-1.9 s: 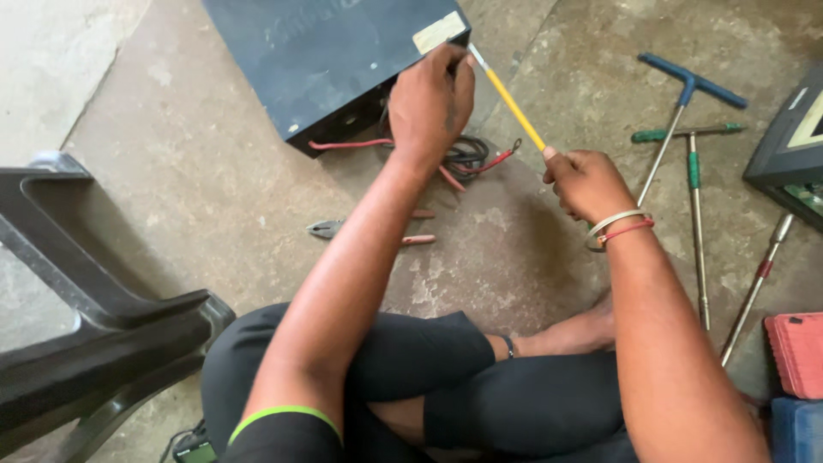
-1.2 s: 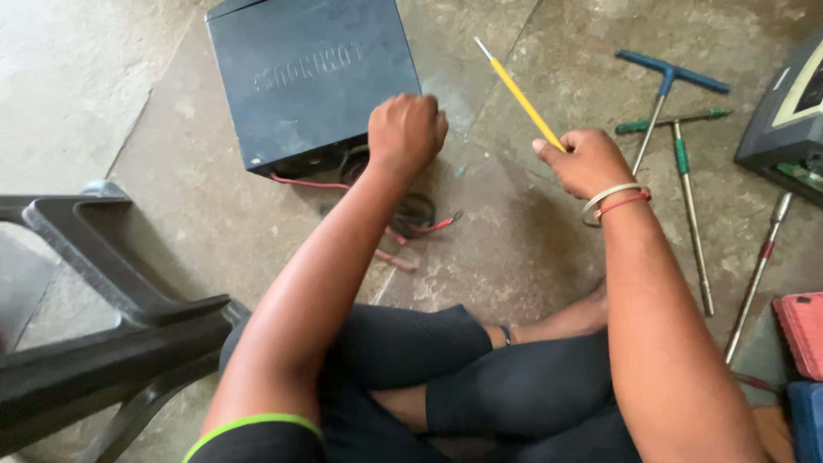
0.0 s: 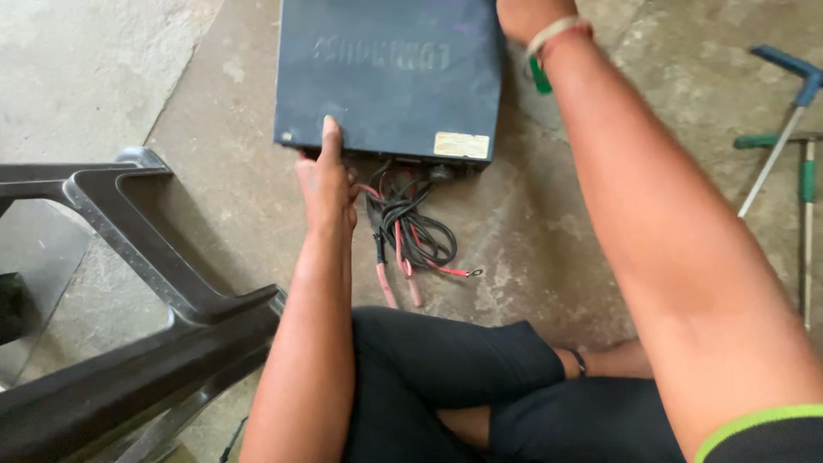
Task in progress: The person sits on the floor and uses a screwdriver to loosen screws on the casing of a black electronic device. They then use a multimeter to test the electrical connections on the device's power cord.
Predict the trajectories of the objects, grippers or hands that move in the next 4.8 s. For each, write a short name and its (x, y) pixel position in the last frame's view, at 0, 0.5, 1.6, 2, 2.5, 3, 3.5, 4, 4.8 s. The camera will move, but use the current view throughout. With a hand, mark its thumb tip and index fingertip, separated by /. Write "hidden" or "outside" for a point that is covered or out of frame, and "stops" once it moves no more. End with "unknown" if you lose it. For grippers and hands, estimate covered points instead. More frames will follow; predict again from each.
black inverter with cables: (388, 71) (419, 79) (490, 153) stops
long yellow screwdriver: (617, 56) outside (604, 322) (620, 337) (641, 334) (595, 257) (582, 231) (579, 227) (572, 217)
left hand: (329, 118)/(333, 130) (332, 49)/(297, 59) (477, 218)/(493, 201) (472, 207)/(486, 194) (500, 212)/(509, 198) (490, 157)/(504, 154) (502, 153)/(510, 135) (497, 152)/(502, 137) (511, 160)/(514, 170)

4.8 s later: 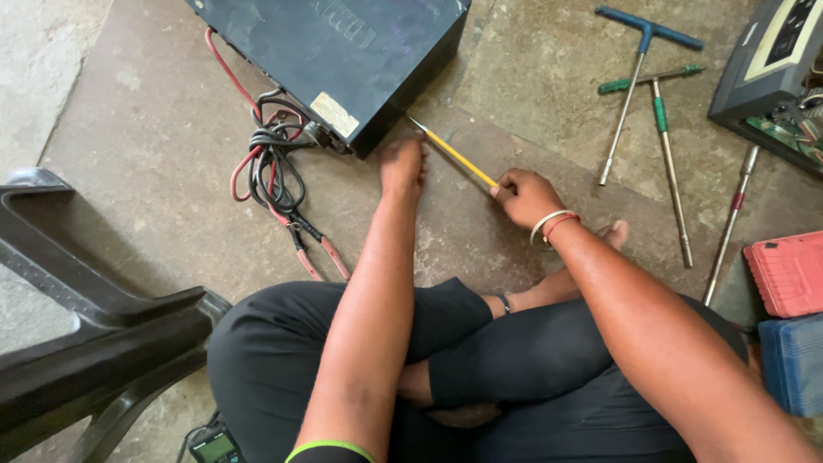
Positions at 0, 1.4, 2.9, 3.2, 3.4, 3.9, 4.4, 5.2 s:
long yellow screwdriver: (478, 172) (476, 165) (463, 164) (463, 164) (462, 164) (464, 163) (474, 171) (469, 169)
left hand: (419, 132)/(425, 143) (501, 299)/(496, 286) (494, 298)/(478, 292) (499, 307)/(476, 294) (492, 279)/(478, 269) (448, 152)/(457, 153) (451, 149)/(459, 147) (419, 137)/(438, 145)
right hand: (495, 191)/(501, 190) (489, 178)/(496, 178) (472, 173)/(479, 178) (470, 175)/(475, 178) (467, 173)/(473, 173) (467, 171)/(476, 174) (483, 181)/(497, 197) (477, 177)/(496, 207)

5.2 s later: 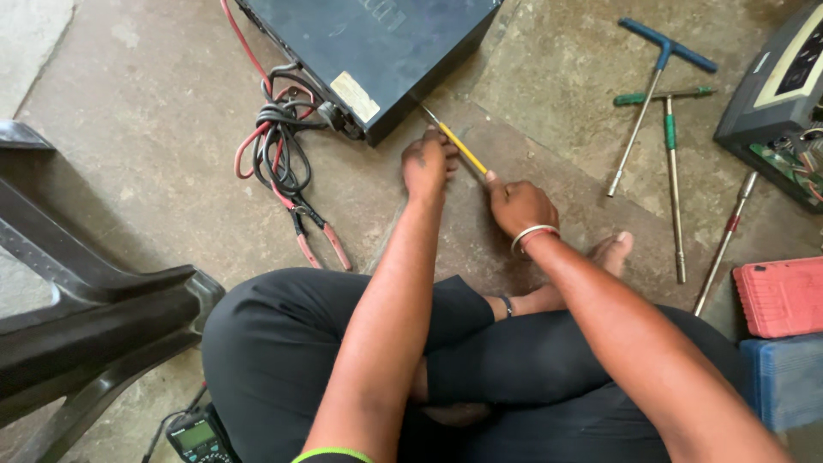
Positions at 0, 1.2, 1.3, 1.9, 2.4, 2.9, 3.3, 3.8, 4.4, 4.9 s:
long yellow screwdriver: (481, 167) (573, 163) (569, 165) (563, 169) (559, 150) (554, 134) (548, 129) (545, 126) (536, 137) (540, 130)
left hand: (432, 128)/(449, 138) (449, 120)/(458, 105) (449, 118)/(459, 104) (457, 120)/(466, 105) (470, 86)/(475, 82) (476, 79)/(483, 62) (476, 78)/(481, 60) (473, 78)/(478, 63) (498, 89)/(505, 83) (517, 100)/(524, 105)
right hand: (489, 177)/(503, 209) (591, 181)/(604, 206) (587, 184)/(601, 208) (583, 184)/(596, 206) (568, 167)/(575, 184) (561, 151)/(567, 164) (554, 145)/(564, 155) (555, 143)/(565, 146) (544, 154)/(546, 160) (552, 140)/(551, 154)

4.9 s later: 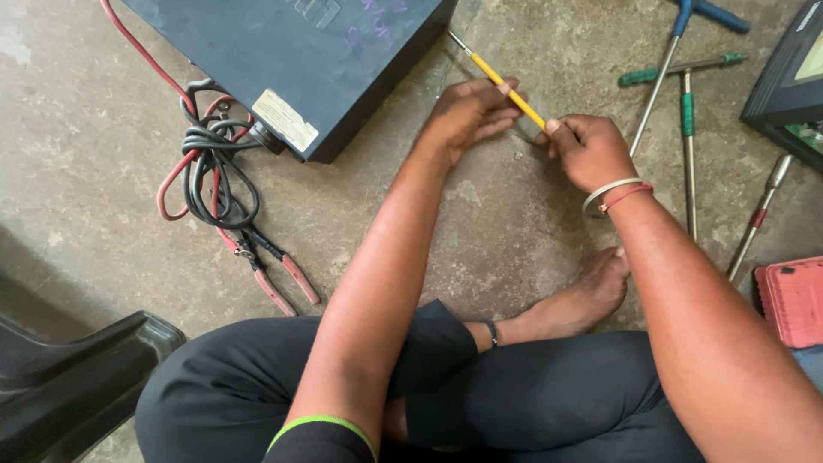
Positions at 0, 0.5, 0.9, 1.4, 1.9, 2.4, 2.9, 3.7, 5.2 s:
long yellow screwdriver: (532, 116) (533, 112) (530, 110) (528, 116) (526, 117) (533, 114) (540, 124) (534, 122) (596, 144)
left hand: (503, 81)/(513, 84) (517, 80)/(522, 92) (518, 84)/(522, 100) (517, 84)/(525, 102) (519, 87)/(528, 99) (511, 83)/(525, 92) (512, 88)/(527, 89) (476, 99)/(482, 88) (465, 38)/(490, 9)
right hand: (547, 128)/(546, 142) (549, 121)/(550, 135) (545, 121)/(553, 134) (539, 133)/(545, 136) (536, 129)/(544, 148) (544, 125)/(562, 159) (554, 134)/(568, 176) (545, 131)/(568, 174) (621, 173)/(632, 214)

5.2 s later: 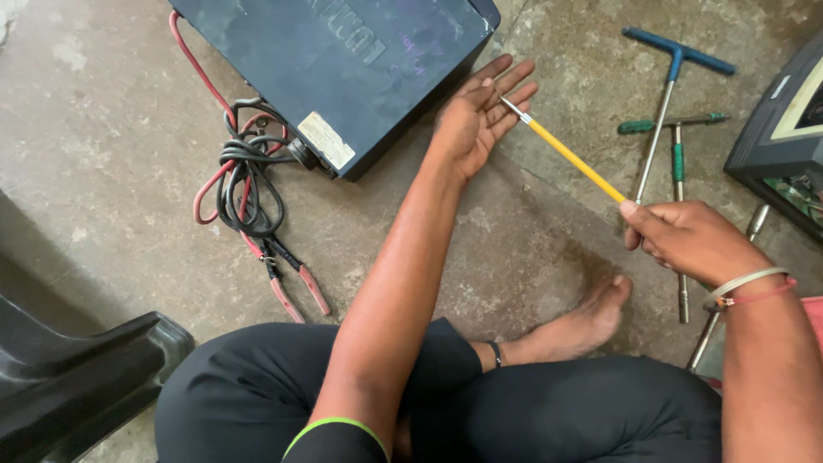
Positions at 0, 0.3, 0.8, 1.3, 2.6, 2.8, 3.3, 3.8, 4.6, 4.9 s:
long yellow screwdriver: (602, 184) (602, 180) (585, 177) (583, 171) (623, 166) (599, 160) (581, 146) stops
left hand: (486, 82)/(510, 58) (488, 79)/(513, 54) (484, 70)/(500, 43) (478, 67)/(492, 44) (492, 87)/(511, 67) (486, 68)/(503, 56) (483, 69)/(499, 39) (532, 100)/(551, 89) (551, 110)/(560, 110) (562, 97)/(560, 111)
right hand: (624, 211)/(634, 250) (623, 206)/(633, 243) (603, 203)/(609, 244) (602, 196)/(601, 226) (637, 194)/(658, 188) (616, 193)/(629, 198) (596, 178)/(604, 193) (594, 179)/(599, 184) (585, 182)/(593, 180) (583, 180)/(589, 182)

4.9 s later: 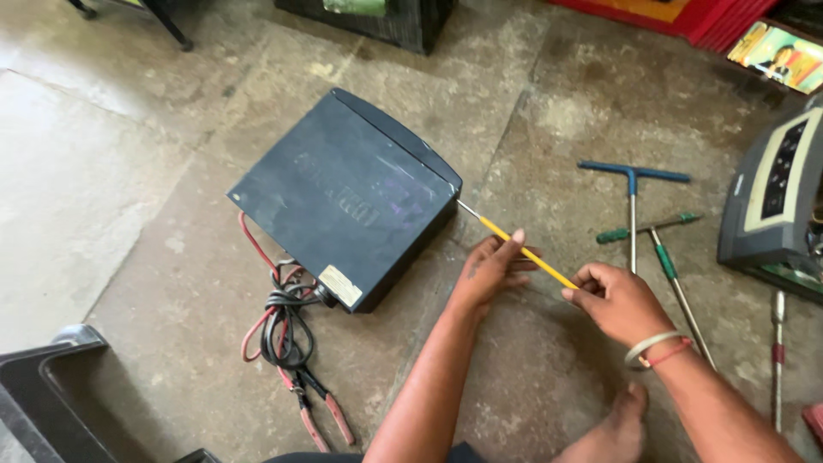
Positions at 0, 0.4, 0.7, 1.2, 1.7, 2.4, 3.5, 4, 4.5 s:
left hand: (521, 236)/(528, 244) (520, 240)/(524, 250) (523, 247)/(530, 251) (528, 246)/(528, 261) (526, 246)/(529, 259) (524, 246)/(533, 251) (510, 236)/(524, 229) (514, 237)/(527, 231) (521, 355)/(527, 339)
right hand: (566, 296)/(574, 296) (566, 292)/(572, 297) (562, 288)/(570, 288) (559, 294)/(569, 288) (559, 290)/(566, 291) (558, 280)/(563, 294) (560, 275)/(582, 297) (560, 277)/(582, 300) (573, 294)/(590, 306)

